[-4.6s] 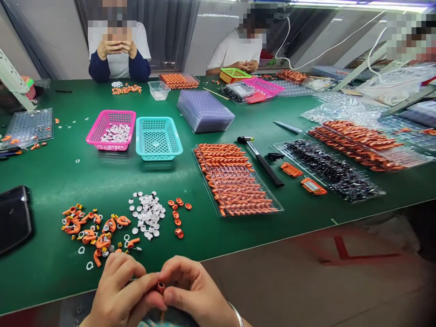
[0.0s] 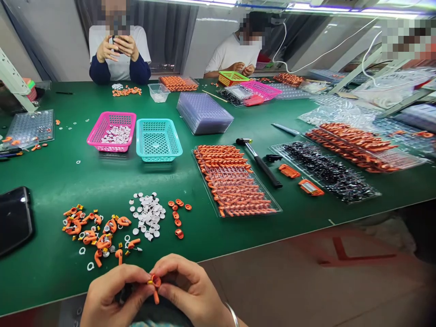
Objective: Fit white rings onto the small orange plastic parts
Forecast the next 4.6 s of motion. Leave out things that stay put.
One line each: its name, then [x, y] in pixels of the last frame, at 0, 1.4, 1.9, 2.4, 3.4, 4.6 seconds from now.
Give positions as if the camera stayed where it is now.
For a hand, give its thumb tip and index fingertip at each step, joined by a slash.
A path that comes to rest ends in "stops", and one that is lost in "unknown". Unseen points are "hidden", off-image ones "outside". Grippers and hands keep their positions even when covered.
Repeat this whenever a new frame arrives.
small orange plastic earbud shell: [156, 284] [159, 284] [164, 290] [161, 296] [158, 283] [156, 282]
right hand: [156, 291]/[155, 282] [155, 290]/[152, 278] [157, 297]/[158, 286] [158, 297]/[158, 290] [157, 295]/[154, 287] [156, 287]/[155, 283]

